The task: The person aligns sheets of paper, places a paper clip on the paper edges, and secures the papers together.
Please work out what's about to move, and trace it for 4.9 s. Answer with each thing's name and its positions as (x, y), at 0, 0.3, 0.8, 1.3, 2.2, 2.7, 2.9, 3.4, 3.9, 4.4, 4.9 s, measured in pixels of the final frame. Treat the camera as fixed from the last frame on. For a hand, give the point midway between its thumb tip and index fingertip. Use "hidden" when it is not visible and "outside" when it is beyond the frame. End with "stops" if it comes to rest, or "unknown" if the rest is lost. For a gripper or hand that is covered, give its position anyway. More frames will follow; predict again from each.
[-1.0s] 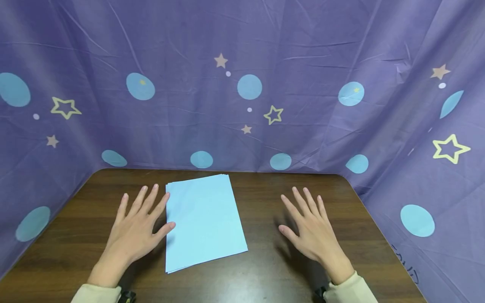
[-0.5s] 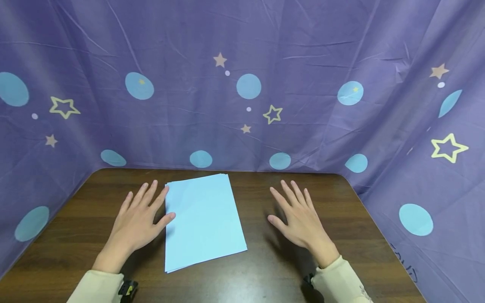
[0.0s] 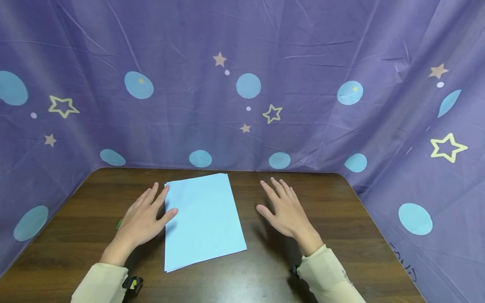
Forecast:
left hand: (167, 197) (169, 198) (167, 195) (162, 199) (161, 204) (163, 204) (164, 204) (165, 207) stops
right hand: (254, 193) (250, 192) (245, 189) (241, 189) (232, 200) (229, 200) (228, 200) stops

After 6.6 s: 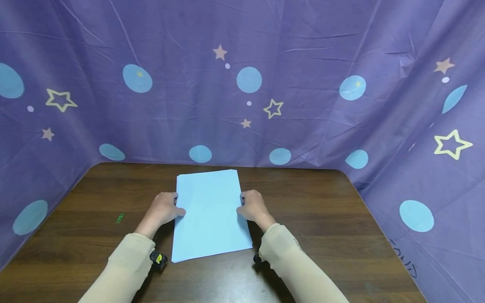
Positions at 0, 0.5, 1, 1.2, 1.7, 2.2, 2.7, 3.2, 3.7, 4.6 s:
stack of light blue paper sheets: (210, 214) (215, 214) (219, 214) (221, 214) (224, 215) (227, 215) (229, 215) (231, 215) (233, 216) (236, 217)
left hand: (174, 203) (179, 203) (184, 203) (186, 203) (189, 203) (192, 203) (194, 203) (196, 203) (198, 203) (202, 204)
right hand: (235, 206) (239, 204) (244, 206) (245, 205) (248, 206) (251, 206) (253, 207) (255, 208) (257, 208) (261, 210)

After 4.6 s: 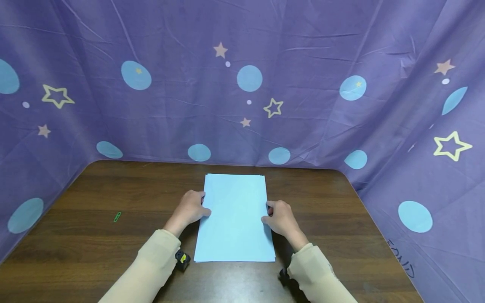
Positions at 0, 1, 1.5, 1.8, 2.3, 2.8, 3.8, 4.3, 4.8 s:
right hand: (260, 210) (263, 212) (264, 213) (264, 213) (264, 213) (265, 213) (267, 206) stops

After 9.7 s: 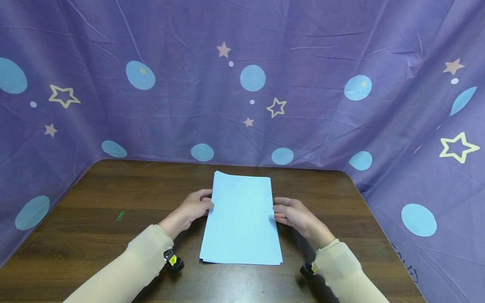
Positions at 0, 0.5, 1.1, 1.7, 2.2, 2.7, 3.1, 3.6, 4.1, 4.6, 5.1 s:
stack of light blue paper sheets: (242, 218) (242, 218) (242, 217) (242, 218) (242, 216) (243, 212) (242, 211) (242, 208) (242, 206) (243, 204) (243, 199)
left hand: (207, 198) (207, 198) (207, 197) (207, 197) (207, 195) (207, 192) (206, 192) (206, 190) (205, 188) (206, 186) (205, 182)
right hand: (269, 204) (269, 203) (269, 204) (269, 204) (269, 205) (269, 204) (270, 204) (271, 202) (269, 199) (268, 194) (271, 188)

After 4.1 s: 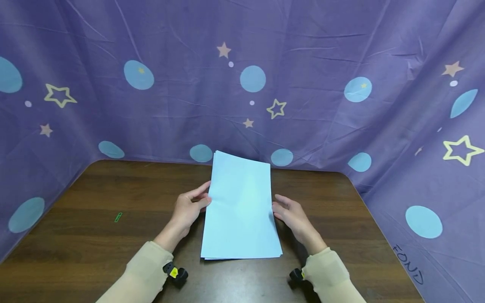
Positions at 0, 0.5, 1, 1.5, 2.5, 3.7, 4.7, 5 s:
stack of light blue paper sheets: (241, 208) (242, 206) (242, 200) (242, 195) (243, 186) (244, 179) stops
left hand: (205, 189) (206, 188) (205, 183) (204, 179) (201, 175) stops
right hand: (268, 200) (268, 195) (271, 189) (273, 185) (274, 182) stops

